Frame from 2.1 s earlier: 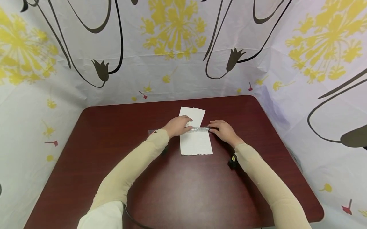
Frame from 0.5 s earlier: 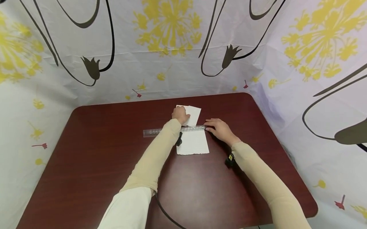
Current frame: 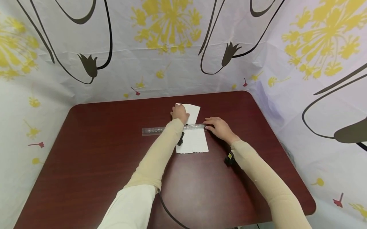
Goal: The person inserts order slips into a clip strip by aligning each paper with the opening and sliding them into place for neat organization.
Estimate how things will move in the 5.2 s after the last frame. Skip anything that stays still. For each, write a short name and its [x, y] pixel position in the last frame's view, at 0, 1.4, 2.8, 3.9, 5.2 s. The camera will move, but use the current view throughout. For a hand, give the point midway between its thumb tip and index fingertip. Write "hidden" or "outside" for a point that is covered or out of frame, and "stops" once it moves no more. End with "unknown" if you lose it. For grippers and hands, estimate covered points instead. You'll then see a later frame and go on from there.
small white paper order slip: [192, 114] [191, 114] [190, 114] [190, 114] [189, 105]
left hand: [190, 112] [187, 112] [185, 110] [185, 112] [185, 104]

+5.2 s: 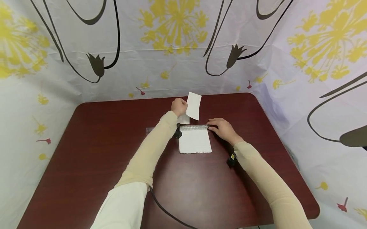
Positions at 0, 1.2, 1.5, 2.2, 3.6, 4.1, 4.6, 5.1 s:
small white paper order slip: [194, 106] [184, 109] [181, 112] [168, 117] [143, 126] [137, 129] [135, 133] [135, 137]
left hand: [190, 105] [181, 107] [178, 109] [165, 115] [140, 124] [133, 127] [130, 132] [130, 135]

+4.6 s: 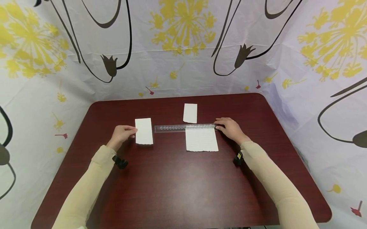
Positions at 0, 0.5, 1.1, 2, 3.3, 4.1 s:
small white paper order slip: [144, 131] [144, 134] [145, 138] [147, 139] [152, 140] [153, 140]
left hand: [140, 130] [140, 133] [140, 136] [143, 137] [148, 136] [149, 136]

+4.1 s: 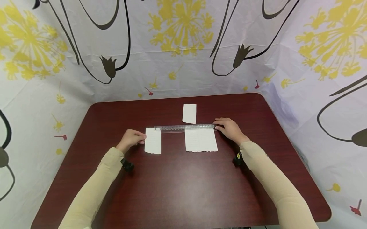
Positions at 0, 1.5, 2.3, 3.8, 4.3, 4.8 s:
small white paper order slip: [153, 141] [153, 141] [154, 141] hidden [158, 141] [161, 141]
left hand: [149, 137] [152, 137] [159, 144] unknown

